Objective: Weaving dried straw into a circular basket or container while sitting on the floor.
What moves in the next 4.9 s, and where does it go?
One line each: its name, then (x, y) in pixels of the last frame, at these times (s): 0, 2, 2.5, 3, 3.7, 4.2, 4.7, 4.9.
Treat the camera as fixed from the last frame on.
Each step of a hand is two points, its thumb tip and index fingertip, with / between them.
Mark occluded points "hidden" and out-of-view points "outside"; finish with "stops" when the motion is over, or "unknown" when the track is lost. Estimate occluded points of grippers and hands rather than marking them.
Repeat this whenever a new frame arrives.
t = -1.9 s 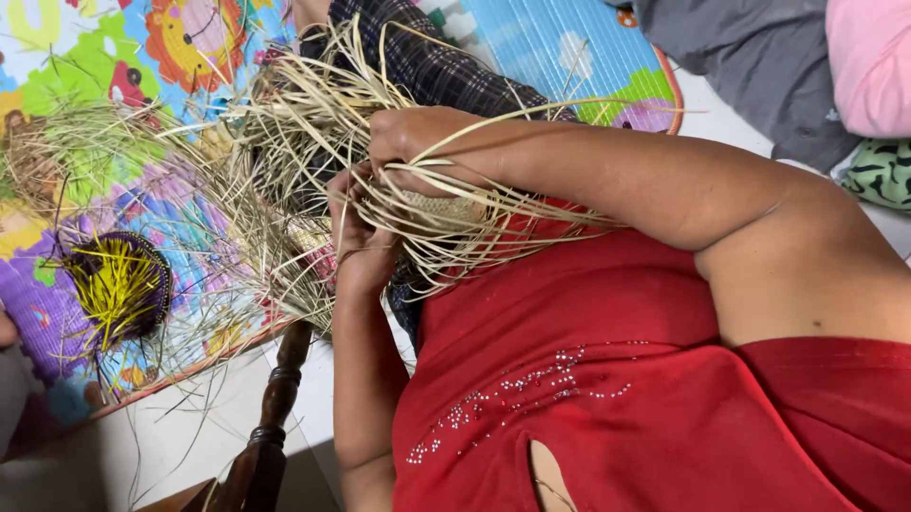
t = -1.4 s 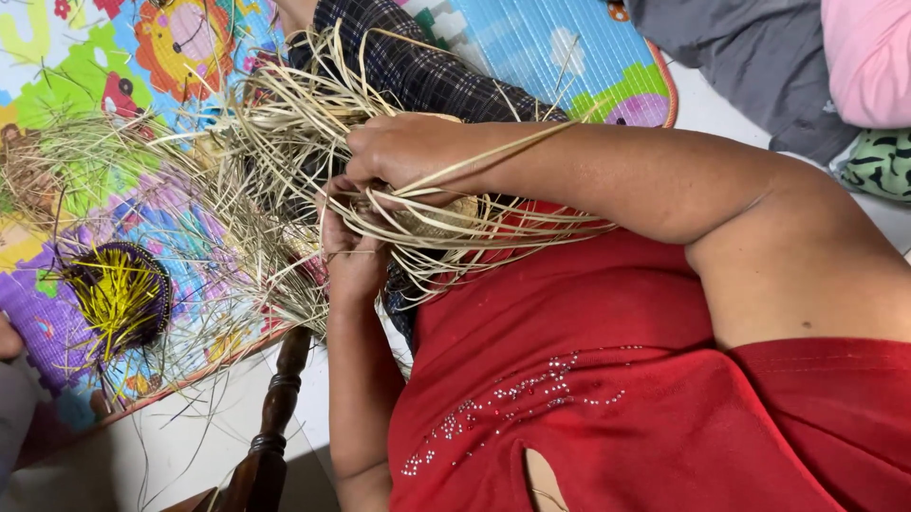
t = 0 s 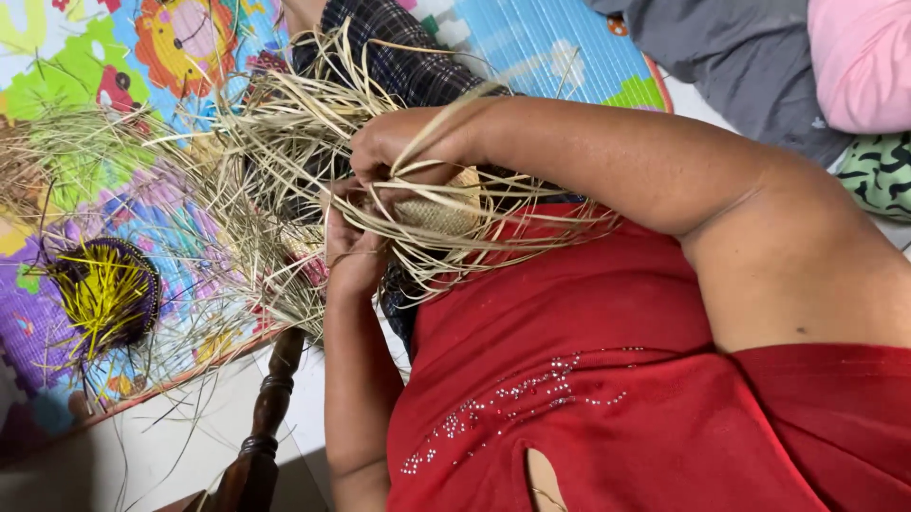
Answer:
left hand: (382, 205)/(359, 192) (398, 207)/(374, 176) (395, 200)/(370, 186) (396, 197)/(357, 170) (385, 196)/(383, 171) (385, 185)/(391, 177) (401, 200)/(378, 159) (398, 198)/(384, 165)
right hand: (393, 199)/(390, 189) (372, 171)/(367, 167) (387, 193)/(382, 181) (380, 198)/(389, 188) (378, 180)/(379, 175) (377, 180)/(380, 171) (403, 202)/(398, 199) (387, 193)/(371, 178)

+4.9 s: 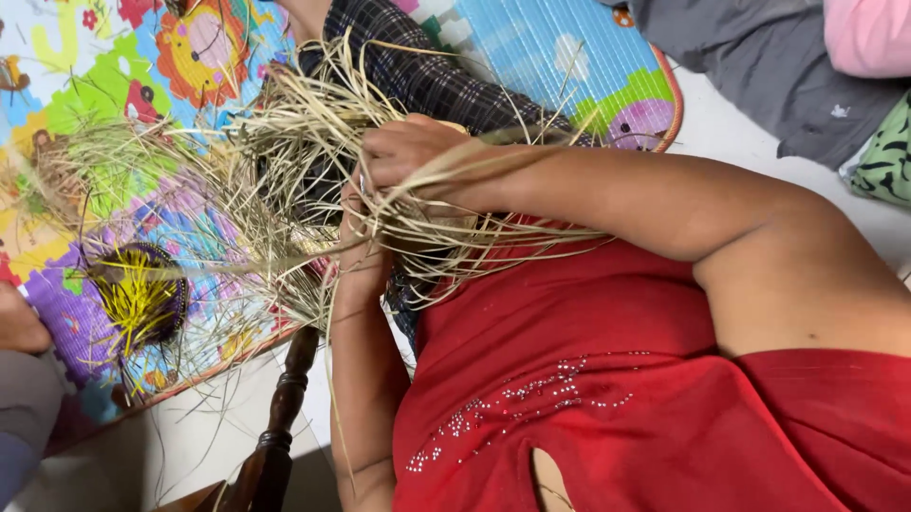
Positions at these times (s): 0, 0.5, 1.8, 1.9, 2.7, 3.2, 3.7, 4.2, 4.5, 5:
partly woven straw basket: (424, 188) (428, 196) (430, 186) (431, 189) (433, 193) (428, 200) (426, 207) (426, 206) (435, 212) (440, 191)
left hand: (396, 202)/(382, 169) (393, 195)/(395, 179) (392, 195)/(376, 184) (389, 196)/(361, 170) (384, 191)/(378, 191) (379, 198)/(371, 187) (377, 204)/(370, 179) (378, 209)/(371, 171) (407, 196)/(376, 169) (392, 183)/(362, 166)
right hand: (384, 198)/(369, 183) (361, 187)/(371, 178) (422, 103)/(420, 55) (419, 134)/(426, 138) (385, 190)/(381, 178) (379, 178)/(388, 186) (368, 190)/(377, 178) (408, 206)/(414, 203) (408, 263)/(400, 213) (440, 321)/(429, 309)

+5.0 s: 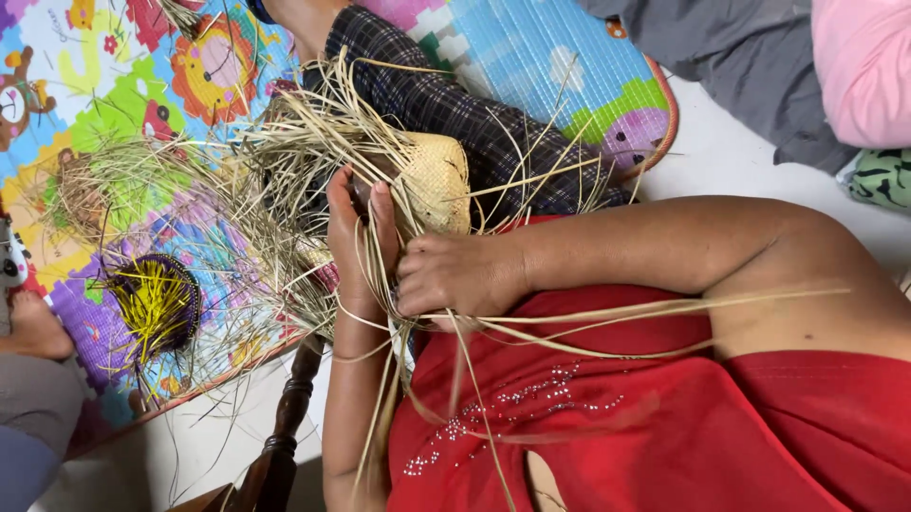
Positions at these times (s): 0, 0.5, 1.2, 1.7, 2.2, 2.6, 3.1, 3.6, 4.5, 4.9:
partly woven straw basket: (427, 192) (417, 203) (417, 201) (416, 199) (407, 201) (410, 196) (409, 204) (416, 213) (429, 212) (431, 213)
left hand: (380, 186)/(351, 170) (121, 128)/(176, 146) (373, 217)/(341, 184) (372, 191)/(362, 181) (385, 200)/(353, 199) (429, 227)/(363, 213) (416, 200)/(357, 197) (422, 221)/(354, 202) (407, 214)/(367, 208) (402, 222)/(365, 206)
right hand: (431, 320)/(421, 309) (460, 316)/(425, 309) (556, 225)/(526, 235) (602, 139)/(549, 95) (435, 195)/(435, 164) (435, 225)/(428, 153) (426, 222)/(430, 162) (417, 194)/(404, 199) (410, 195)/(408, 208) (388, 200)/(389, 201)

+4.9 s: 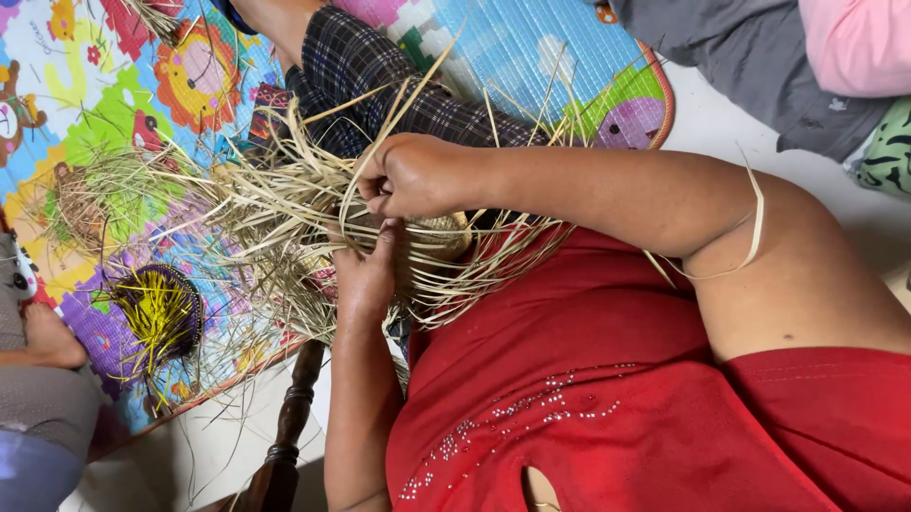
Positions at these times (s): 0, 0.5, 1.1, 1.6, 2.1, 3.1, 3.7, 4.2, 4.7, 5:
partly woven straw basket: (423, 220) (415, 204) (424, 209) (418, 206) (416, 206) (409, 232) (401, 204) (396, 222) stops
left hand: (394, 230)/(356, 214) (404, 217)/(354, 199) (423, 216)/(375, 197) (414, 201)/(379, 200) (414, 203)/(360, 195) (428, 212)/(348, 184) (416, 214)/(350, 187) (348, 261)/(334, 276) (394, 240)/(396, 253) (389, 252)/(398, 251)
right hand: (377, 212)/(379, 213) (462, 222)/(451, 224) (415, 190)/(420, 185) (444, 214)/(446, 213) outside (406, 202)/(411, 196) (376, 360)/(382, 339) (383, 495)/(382, 487) (385, 486)/(373, 476) (422, 210)/(401, 183)

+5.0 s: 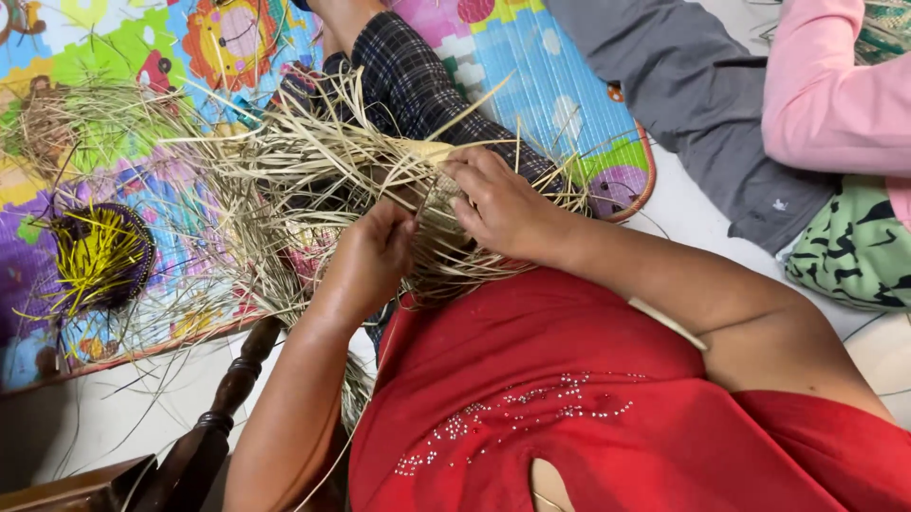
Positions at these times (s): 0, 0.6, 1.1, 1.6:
left hand: (409, 230)/(416, 233) (402, 262)/(408, 274) (407, 252)/(415, 260) (415, 247)/(421, 253)
right hand: (451, 200)/(439, 171) (451, 213)/(450, 178) (453, 202)/(464, 173) (428, 214)/(458, 157)

